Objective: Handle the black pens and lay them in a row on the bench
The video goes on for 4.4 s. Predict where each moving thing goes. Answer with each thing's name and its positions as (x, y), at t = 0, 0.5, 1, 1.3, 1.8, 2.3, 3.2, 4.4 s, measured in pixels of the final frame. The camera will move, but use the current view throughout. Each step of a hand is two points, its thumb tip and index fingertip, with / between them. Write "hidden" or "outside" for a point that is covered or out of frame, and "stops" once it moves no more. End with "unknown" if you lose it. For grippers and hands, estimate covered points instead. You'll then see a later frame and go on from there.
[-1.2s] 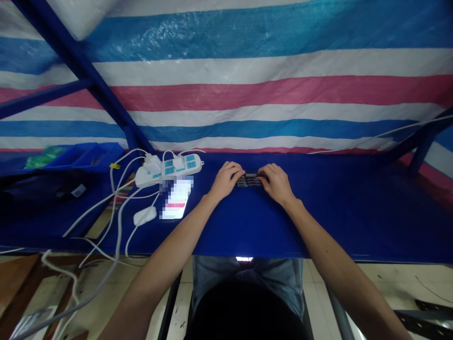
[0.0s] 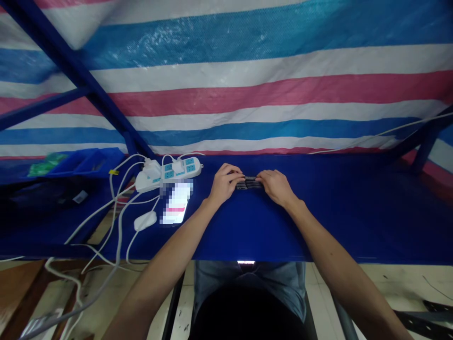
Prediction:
black pen: (250, 178) (254, 169) (255, 171) (256, 170) (250, 176) hidden hidden (251, 174)
left hand: (244, 177)/(245, 178) (238, 169)/(238, 170) (240, 170)/(241, 171) (241, 171)/(242, 172) (234, 175)/(237, 176) (251, 192)/(253, 180) (251, 194)/(253, 177) (243, 175)/(243, 174)
right hand: (257, 177)/(257, 182) (273, 160)/(260, 172) (285, 154)/(267, 169) (286, 155)/(267, 168) (262, 174)/(260, 176) (253, 193)/(252, 182) (254, 193)/(255, 192) (259, 175)/(254, 174)

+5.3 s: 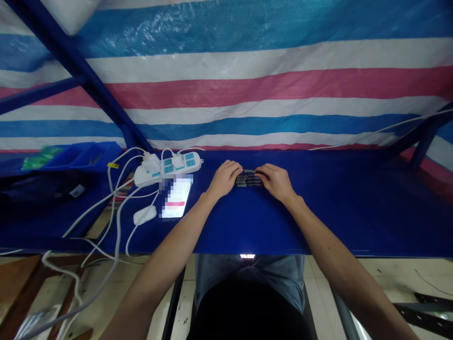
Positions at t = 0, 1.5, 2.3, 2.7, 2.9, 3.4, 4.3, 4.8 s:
black pen: (250, 171) (250, 165) (251, 170) (251, 172) (252, 171) (252, 172) (258, 163) (259, 163)
left hand: (242, 168)/(242, 173) (236, 162)/(236, 167) (245, 169)/(245, 172) (245, 172)/(245, 171) (246, 172)/(247, 170) (245, 170)/(247, 173) stops
right hand: (256, 173)/(252, 172) (263, 168)/(260, 167) (258, 172)/(255, 172) (256, 173)/(255, 174) (257, 172)/(255, 172) (256, 172)/(256, 173) (282, 153)/(263, 159) (280, 152)/(274, 160)

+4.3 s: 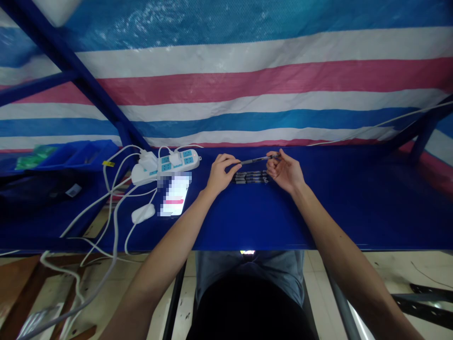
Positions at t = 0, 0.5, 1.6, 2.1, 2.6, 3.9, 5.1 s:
black pen: (256, 160) (258, 159) (257, 160) (257, 160) (256, 160) (249, 170) (246, 168)
left hand: (241, 165)/(241, 163) (242, 166)/(242, 164) (242, 164)/(242, 163) (241, 165)/(242, 163) (241, 164)/(241, 163) (236, 167)/(238, 167) (239, 162)/(236, 175)
right hand: (280, 149)/(261, 156) (279, 148)/(272, 156) (281, 146)/(271, 156) (278, 149)/(271, 159) (286, 144)/(268, 157) (259, 166)/(257, 167) (260, 168)/(252, 168)

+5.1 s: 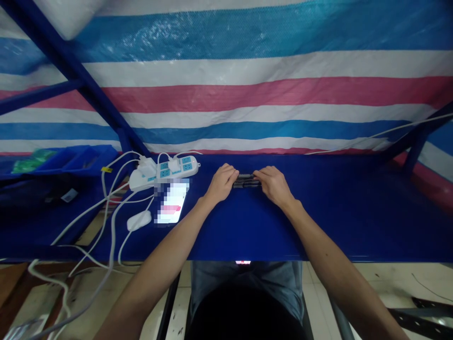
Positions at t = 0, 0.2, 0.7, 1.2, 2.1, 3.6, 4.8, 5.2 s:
left hand: (238, 170)/(235, 183) (240, 172)/(241, 176) (240, 172)/(240, 173) (240, 173)/(240, 177) (234, 167)/(235, 171) (243, 178)/(244, 175) (243, 175)/(243, 177) (242, 176)/(243, 179)
right hand: (259, 176)/(251, 176) (263, 178)/(249, 172) (256, 175)/(250, 174) (255, 177)/(249, 176) (264, 171)/(258, 170) (255, 178)/(253, 178) stops

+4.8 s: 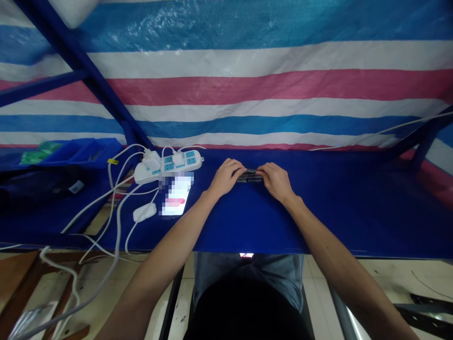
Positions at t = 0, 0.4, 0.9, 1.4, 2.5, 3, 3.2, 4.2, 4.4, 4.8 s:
black pen: (251, 171) (251, 173) (256, 164) (258, 165) (252, 170) stops
left hand: (246, 169)/(246, 171) (245, 171)/(246, 173) (241, 165)/(242, 166) (243, 167)/(244, 167) (242, 167)/(243, 167) (247, 174)/(251, 169) (246, 170)/(248, 168) (245, 168)/(243, 171) (243, 165)/(239, 177) (245, 167)/(243, 170)
right hand: (258, 171)/(256, 173) (258, 171)/(255, 174) (281, 153)/(265, 162) (281, 153)/(271, 164) (262, 169)/(260, 169) (252, 186)/(255, 184) (257, 177)/(259, 177) (260, 171)/(253, 170) stops

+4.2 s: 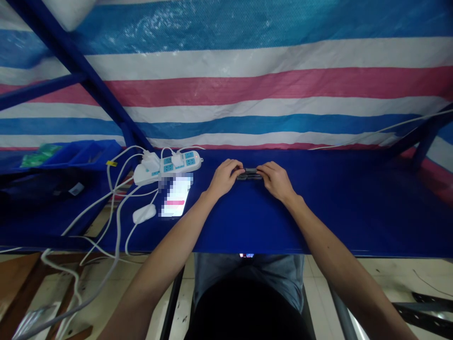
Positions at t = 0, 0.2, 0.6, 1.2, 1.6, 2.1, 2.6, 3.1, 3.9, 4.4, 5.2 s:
left hand: (244, 168)/(243, 171) (242, 165)/(238, 177) (244, 167)/(243, 170) (243, 163)/(236, 179) (245, 168)/(242, 175) (243, 165)/(239, 176) (243, 165)/(235, 180) (242, 165)/(237, 178) (235, 161)/(236, 164) (244, 168)/(241, 174) (245, 170)/(245, 168)
right hand: (259, 171)/(253, 170) (258, 171)/(252, 169) (259, 171)/(253, 170) (258, 171)/(252, 170) (260, 170)/(254, 168) (259, 169)/(254, 168) (259, 170)/(254, 169) (260, 170)/(254, 169) (268, 165)/(264, 165) (257, 172)/(255, 172) (260, 170)/(258, 171)

